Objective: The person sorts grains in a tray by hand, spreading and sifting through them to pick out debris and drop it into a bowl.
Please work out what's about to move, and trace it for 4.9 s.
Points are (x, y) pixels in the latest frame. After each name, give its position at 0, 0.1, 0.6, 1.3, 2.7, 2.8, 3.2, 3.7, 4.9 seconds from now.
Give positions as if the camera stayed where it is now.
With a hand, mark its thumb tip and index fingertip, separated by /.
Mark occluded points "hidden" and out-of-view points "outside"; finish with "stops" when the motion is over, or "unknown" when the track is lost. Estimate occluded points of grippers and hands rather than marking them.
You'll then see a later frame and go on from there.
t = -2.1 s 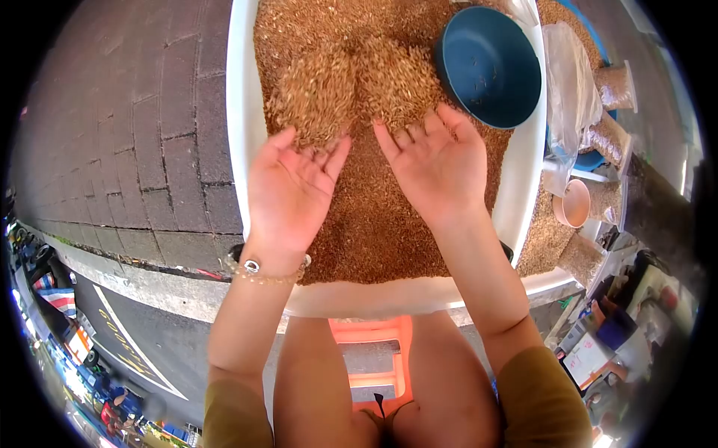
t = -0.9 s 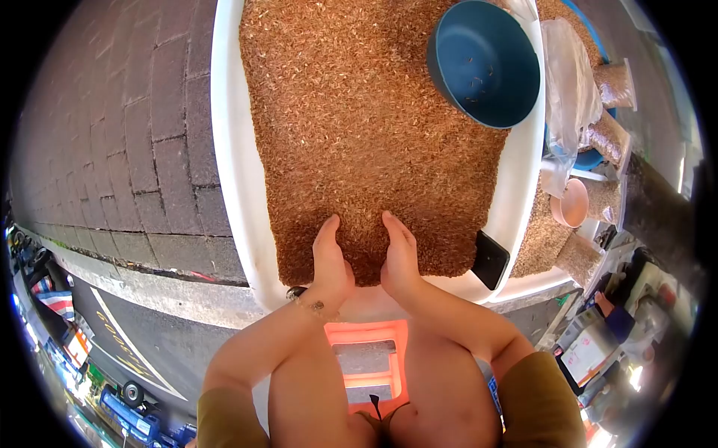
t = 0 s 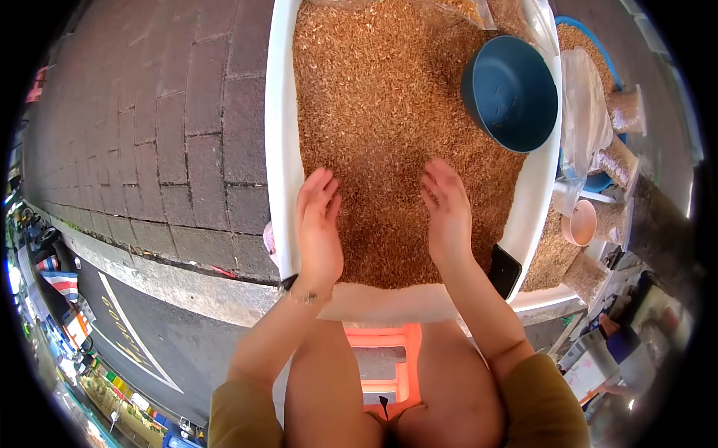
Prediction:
reddish-brown grains: (393, 157) (393, 157) (401, 239) (392, 228) (408, 191) (404, 217) (385, 204) (385, 257) (407, 232)
left hand: (320, 192)/(322, 171) (323, 216)/(324, 195) (358, 219)/(358, 209) (359, 209)/(380, 196) (361, 165)/(373, 187) (356, 194)/(358, 218) (323, 170)/(343, 172) (352, 237)/(361, 246) (370, 255)/(359, 228)
right hand: (443, 177)/(436, 161) (444, 205)/(444, 186) (446, 213)/(444, 212) (430, 211)/(419, 204) (466, 167)/(448, 174) (460, 188)/(447, 197) (447, 194)/(433, 191) (418, 237)/(408, 239) (454, 241)/(458, 225)

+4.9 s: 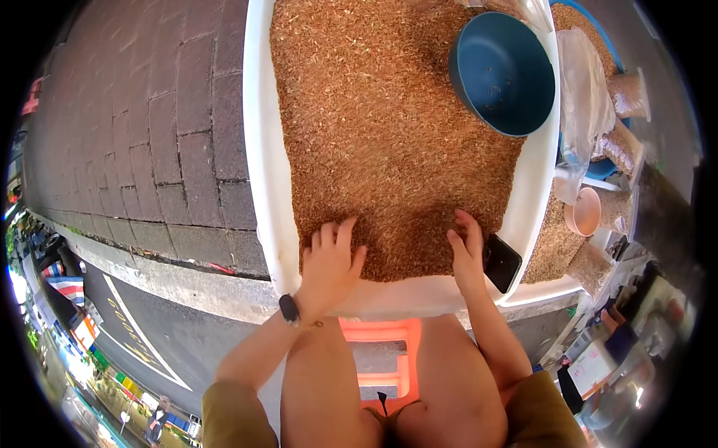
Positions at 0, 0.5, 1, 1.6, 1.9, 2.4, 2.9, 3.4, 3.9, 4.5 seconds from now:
reddish-brown grains: (398, 224) (395, 236) (379, 186) (393, 229) (392, 133) (381, 226) (382, 226) (383, 156) (386, 232) (385, 224)
left hand: (361, 249)/(348, 220) (370, 215)/(383, 214) (345, 147)/(377, 136) (357, 214)/(373, 212) (357, 210)/(374, 211) (357, 209)/(372, 210) (354, 200)/(368, 194) (333, 208)/(326, 185) (371, 216)/(372, 212) (354, 201)/(376, 201)
right hand: (450, 233)/(454, 215) (418, 207)/(404, 203) (431, 195)/(414, 192) (423, 203)/(406, 202) (421, 128)/(398, 121) (405, 207)/(388, 204) (417, 207)/(393, 195) (429, 211)/(432, 188) (406, 215)/(402, 213) (421, 200)/(402, 198)

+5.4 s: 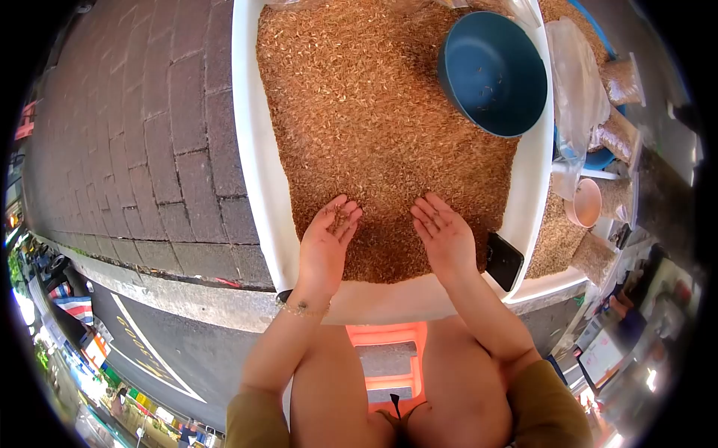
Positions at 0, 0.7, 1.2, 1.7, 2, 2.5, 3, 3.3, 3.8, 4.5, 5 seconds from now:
reddish-brown grains: (379, 157) (380, 244) (385, 244) (378, 228) (346, 106) (346, 106) (373, 230) (385, 225) (358, 136) (385, 154) (386, 224)
left hand: (330, 213)/(341, 198) (361, 226)/(367, 218) (360, 227)/(377, 221) (339, 214)/(362, 203) (295, 171)/(324, 151) (361, 233)/(336, 223) (344, 219)/(362, 207) (347, 214)/(366, 205) (316, 144)/(329, 130) (380, 241)/(347, 217) (348, 212)/(360, 207)
right hand: (443, 208)/(428, 195) (393, 233)/(387, 224) (402, 219)/(386, 216) (410, 196)/(392, 194) (432, 139)/(405, 118) (438, 219)/(437, 207) (406, 203)/(385, 202) (412, 201)/(393, 197) (431, 131)/(414, 110) (419, 218)/(429, 207) (421, 198)/(408, 195)

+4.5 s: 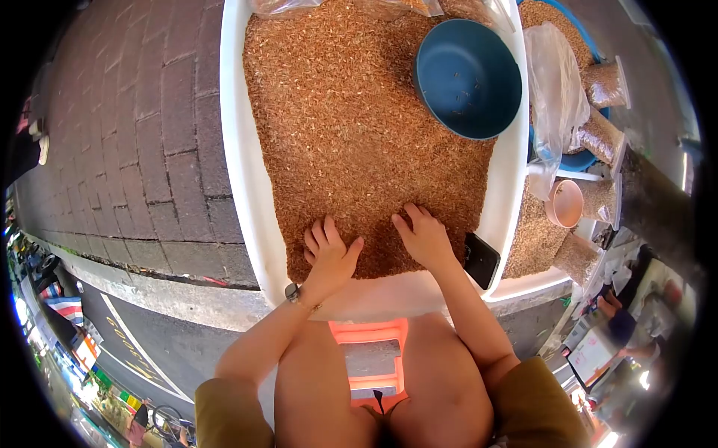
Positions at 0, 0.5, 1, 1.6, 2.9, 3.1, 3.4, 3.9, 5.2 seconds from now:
reddish-brown grains: (365, 157) (366, 224) (379, 218) (366, 166) (366, 166) (366, 166) (370, 241) (349, 174) (348, 149)
left hand: (359, 240)/(328, 217) (329, 212)/(340, 207) (323, 208)/(334, 205) (329, 209)/(345, 203) (337, 242)/(328, 219) (347, 247)/(337, 228) (340, 221)/(352, 217) (296, 164)/(323, 141) (294, 161)/(319, 144)
right hand: (397, 218)/(407, 208) (398, 198)/(387, 196) (407, 195)/(387, 191) (429, 208)/(416, 201) (427, 211)/(429, 200) (410, 224)/(420, 211) (392, 214)/(388, 212) (395, 147)/(372, 135) (410, 136)/(384, 124)

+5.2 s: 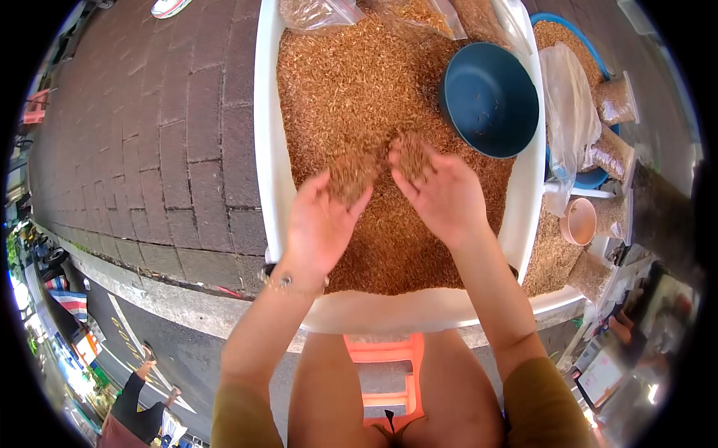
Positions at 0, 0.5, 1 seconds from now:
reddish-brown grains: (376, 166) (378, 212) (386, 174)
left hand: (326, 173)/(350, 159) (333, 194)/(359, 180) (343, 269)/(323, 243)
right hand: (437, 153)/(412, 142) (428, 205)/(403, 192) (455, 256)/(461, 232)

